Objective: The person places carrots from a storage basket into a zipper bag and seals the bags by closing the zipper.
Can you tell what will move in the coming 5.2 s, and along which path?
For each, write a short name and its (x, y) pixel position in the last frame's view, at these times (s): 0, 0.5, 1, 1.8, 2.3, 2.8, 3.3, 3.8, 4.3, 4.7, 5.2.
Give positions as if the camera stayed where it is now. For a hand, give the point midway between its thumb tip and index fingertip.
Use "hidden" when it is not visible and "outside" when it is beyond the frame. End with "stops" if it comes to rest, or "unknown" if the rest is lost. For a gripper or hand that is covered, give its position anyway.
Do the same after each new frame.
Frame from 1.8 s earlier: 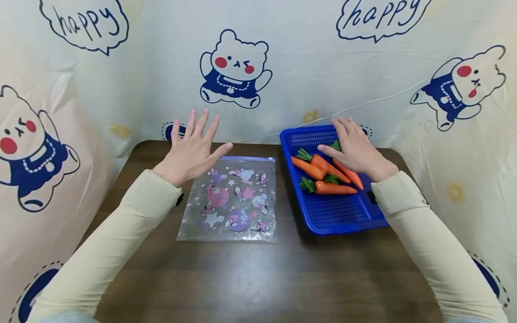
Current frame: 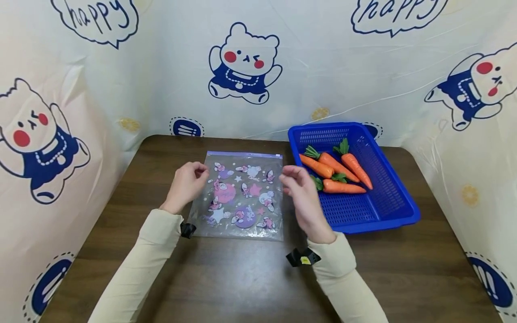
clear zipper bag with purple cartoon print: (239, 195) (239, 195) (240, 194) (240, 193) (239, 194) (237, 197) (236, 198) (234, 201) (232, 197) (231, 201) (230, 208)
left hand: (199, 171) (192, 182) (192, 184) (193, 181) (191, 180) (196, 183) (195, 186) (198, 186) (197, 182) (194, 186) (198, 190)
right hand: (277, 171) (259, 199) (252, 214) unknown

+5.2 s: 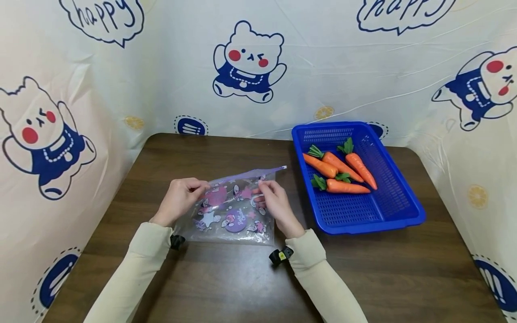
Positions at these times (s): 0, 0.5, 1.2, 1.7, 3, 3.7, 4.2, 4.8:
clear zipper bag with purple cartoon print: (233, 206) (234, 210) (237, 207) (240, 207) (256, 198) (263, 195) (268, 195) (274, 198)
left hand: (201, 188) (202, 190) (204, 205) (209, 192) (236, 173) (234, 170) (218, 181) (225, 186)
right hand: (250, 184) (252, 183) (248, 174) (242, 169) (245, 159) (263, 155) (280, 161) (296, 165)

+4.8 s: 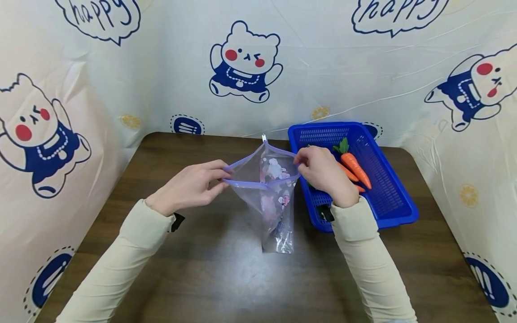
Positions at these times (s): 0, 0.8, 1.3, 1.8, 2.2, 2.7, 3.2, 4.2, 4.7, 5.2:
orange carrot with green leaves: (359, 189) (359, 189) (359, 189) (359, 189) (359, 189) (359, 189) (359, 189) (337, 186) stops
left hand: (222, 185) (224, 172) (229, 169) (230, 170) (231, 171) (229, 172) (229, 173) (228, 174) stops
right hand: (291, 164) (295, 166) (295, 164) (305, 156) (318, 154) (323, 158) (319, 170) (316, 184) (315, 180) (318, 187)

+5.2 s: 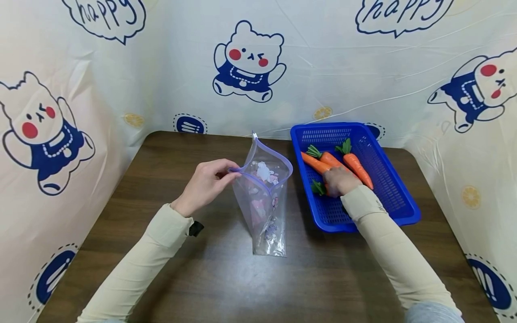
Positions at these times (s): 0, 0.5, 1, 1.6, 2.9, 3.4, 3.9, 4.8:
orange carrot with green leaves: (338, 190) (337, 192) (337, 193) (339, 196) (343, 187) (346, 182) (345, 173) (338, 147)
right hand: (320, 187) (321, 191) (319, 193) (313, 185) (318, 181) (319, 171) (319, 160) (324, 128)

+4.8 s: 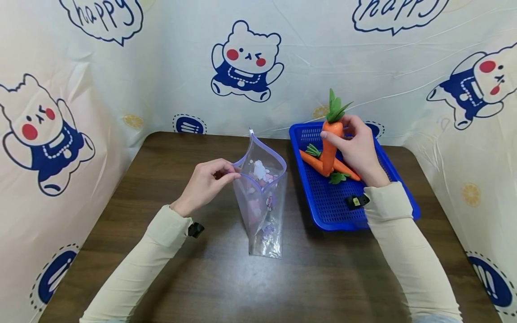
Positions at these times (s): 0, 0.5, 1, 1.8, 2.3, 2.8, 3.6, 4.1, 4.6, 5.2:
clear zipper bag with purple cartoon print: (261, 197) (261, 197) (262, 196) (262, 193) (258, 189) (259, 187) (265, 182) (269, 188) stops
orange carrot with green leaves: (330, 145) (316, 136) (292, 138) (257, 180) (250, 180) (254, 179) (263, 187) (264, 192) (262, 195) (259, 197)
left hand: (229, 177) (230, 177) (231, 177) (230, 174) (225, 170) (224, 165) (224, 156) (230, 157) (233, 163) (234, 165)
right hand: (321, 126) (316, 115) (294, 121) (265, 138) (278, 144) (277, 150) (291, 136) (293, 146) (294, 150) (309, 133)

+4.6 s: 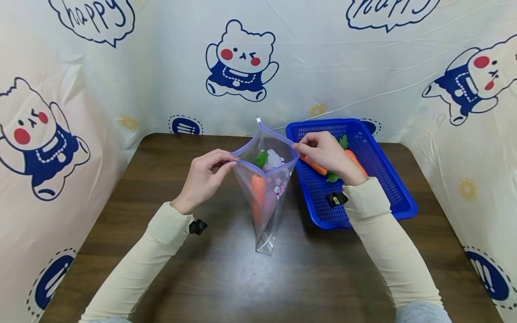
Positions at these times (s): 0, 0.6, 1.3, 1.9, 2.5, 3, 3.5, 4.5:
orange carrot with green leaves: (315, 165) (315, 165) (315, 165) (315, 165) (315, 165) (305, 164) (305, 164) (303, 169)
right hand: (290, 150) (305, 132) (310, 136) (308, 146) (307, 157) (306, 162) (305, 165) (302, 170)

